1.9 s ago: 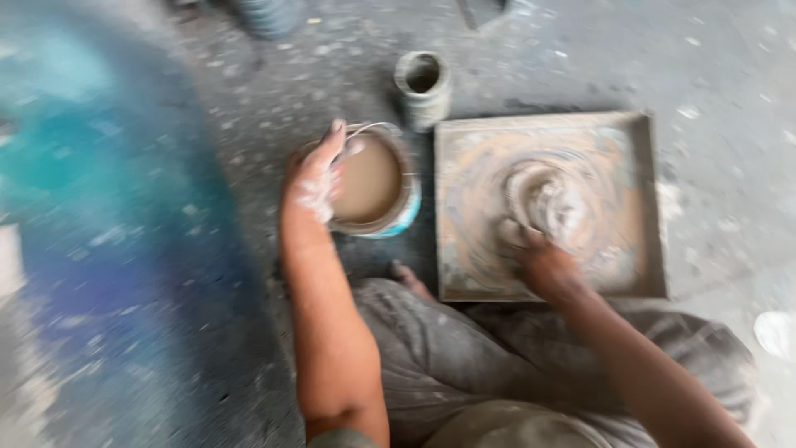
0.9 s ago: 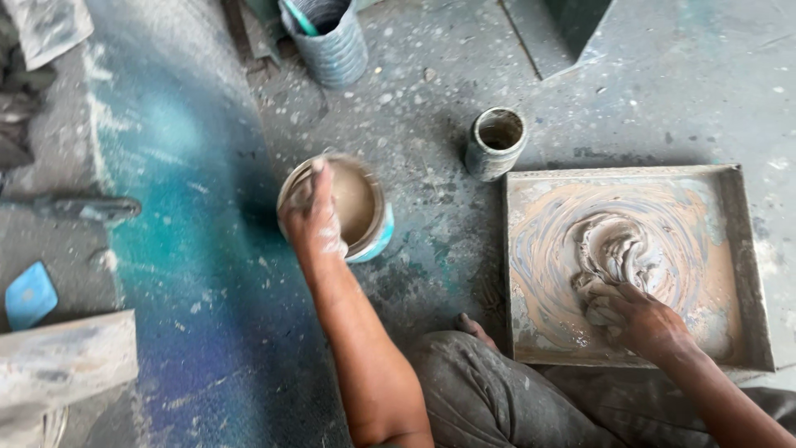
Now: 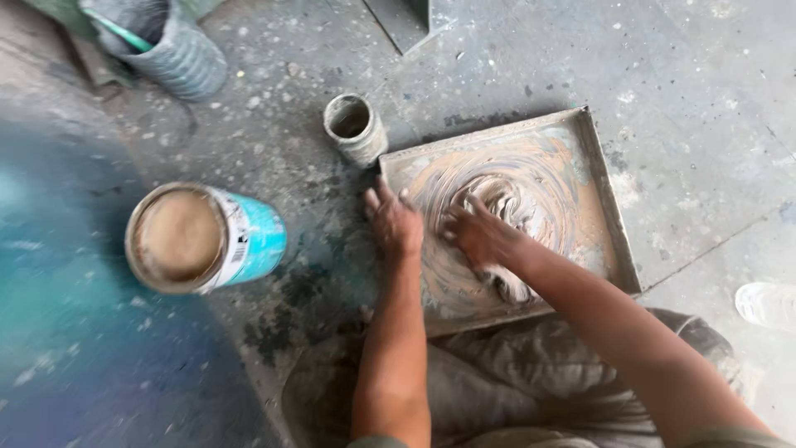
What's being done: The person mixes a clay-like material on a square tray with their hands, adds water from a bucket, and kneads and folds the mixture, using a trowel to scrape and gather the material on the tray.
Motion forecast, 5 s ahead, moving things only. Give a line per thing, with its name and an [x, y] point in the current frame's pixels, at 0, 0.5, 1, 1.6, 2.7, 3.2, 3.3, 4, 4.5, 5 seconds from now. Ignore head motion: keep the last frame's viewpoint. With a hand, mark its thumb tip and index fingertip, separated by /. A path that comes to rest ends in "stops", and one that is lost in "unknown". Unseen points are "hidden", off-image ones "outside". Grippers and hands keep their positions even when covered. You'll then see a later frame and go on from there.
lump of gray-beige clay: [502, 224] [504, 251] [481, 204] [482, 215] [460, 185] [483, 250] [480, 256] [521, 241] [490, 221] [494, 206]
left hand: [404, 193]/[375, 175] [394, 197]/[378, 173] [399, 189]/[381, 173] [396, 183]/[375, 170] [390, 172]/[373, 164] [391, 171]/[374, 159] [389, 168]/[373, 157] [390, 181]/[376, 167] [383, 180]/[372, 172] [393, 190]/[375, 182]
right hand: [469, 258]/[446, 242] [532, 252]/[532, 246] [488, 234]/[504, 211] [483, 267]/[455, 244] [452, 142]/[451, 131] [474, 180]/[485, 159] [437, 180]/[459, 148] [523, 282]/[502, 250] [437, 253]/[433, 229] [464, 215]/[482, 171]

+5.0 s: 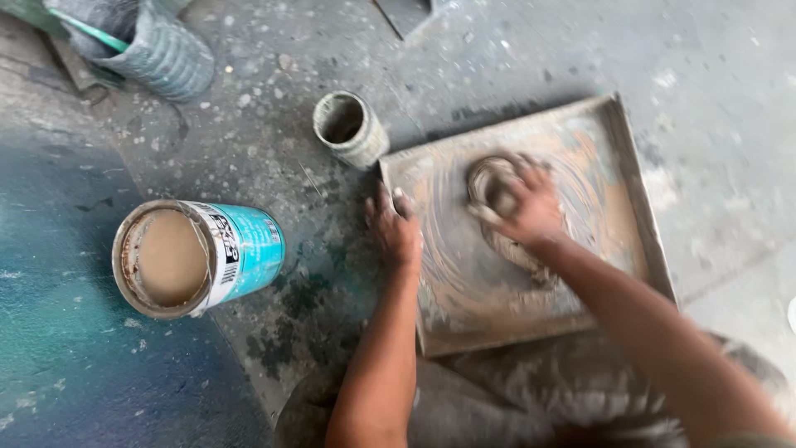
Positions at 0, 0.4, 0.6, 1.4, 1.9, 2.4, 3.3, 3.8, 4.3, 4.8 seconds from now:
lump of gray-beige clay: [507, 205] [508, 233] [519, 226] [530, 211] [503, 186] [548, 234] [495, 221] [513, 200] [514, 263] [505, 227]
left hand: [398, 189]/[379, 179] [390, 180]/[380, 172] [396, 187]/[376, 175] [398, 178]/[383, 166] [392, 176]/[379, 161] [397, 181]/[378, 162] [384, 181]/[375, 168] [395, 191]/[383, 179] [389, 179]/[380, 168] [390, 192]/[382, 180]
right hand: [474, 215]/[493, 167] [479, 294]/[461, 271] [529, 286]/[506, 252] [556, 230]/[554, 214] [440, 193]/[438, 170] [540, 255]/[537, 218] [451, 281]/[433, 254] [510, 210]/[535, 171] [529, 294]/[514, 252] [449, 221]/[451, 189]

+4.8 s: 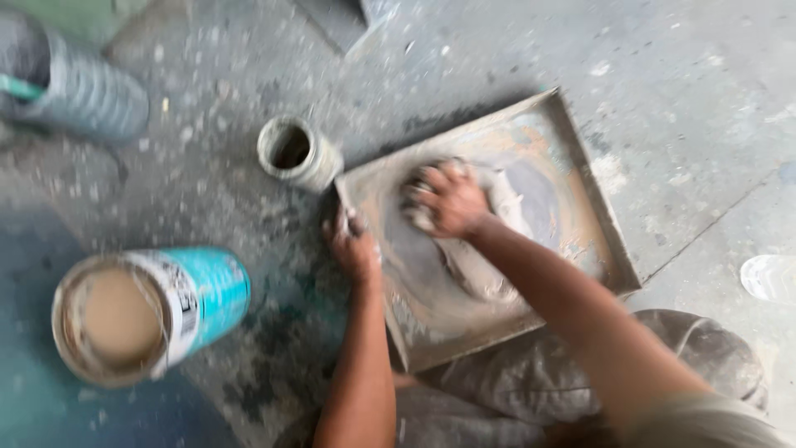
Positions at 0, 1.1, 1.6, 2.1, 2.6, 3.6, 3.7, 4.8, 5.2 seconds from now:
lump of gray-beige clay: [470, 224] [469, 212] [506, 210] [488, 217] [500, 196] [503, 220] [499, 211] [493, 217] [478, 207]
right hand: [415, 226]/[412, 193] [410, 231]/[406, 191] [499, 257]/[497, 207] [454, 280]/[435, 262] [490, 178]/[507, 150] [472, 184]/[478, 225] [460, 191]/[464, 215] [470, 263]/[467, 237] [407, 250]/[406, 206]

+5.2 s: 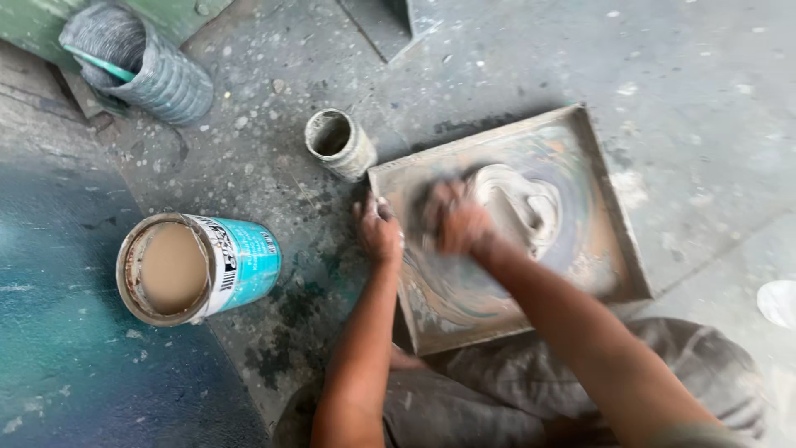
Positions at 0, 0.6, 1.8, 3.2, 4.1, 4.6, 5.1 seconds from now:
lump of gray-beige clay: [495, 209] [502, 210] [522, 249] [475, 180] [486, 190] [518, 215] [479, 212]
left hand: [382, 195]/[371, 183] [572, 352]/[596, 320] [393, 222]/[376, 183] [390, 216]/[384, 183] [381, 185]/[369, 175] [379, 180]/[369, 169] [377, 173]/[367, 165]
right hand: [426, 242]/[428, 203] [495, 235]/[516, 190] [509, 256]/[523, 242] [435, 206]/[447, 153] [453, 226]/[464, 176] [533, 252]/[527, 205] [467, 255]/[459, 232]

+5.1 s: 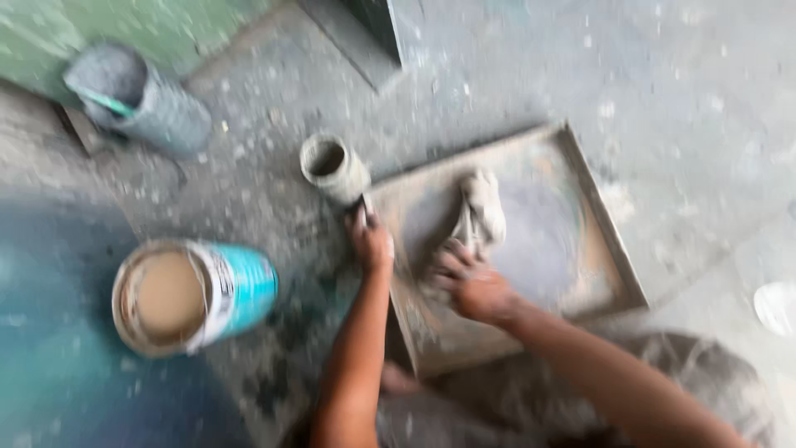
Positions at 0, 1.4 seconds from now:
lump of gray-beige clay: [470, 233] [464, 249]
right hand: [461, 276]/[452, 253] [451, 243]/[447, 204]

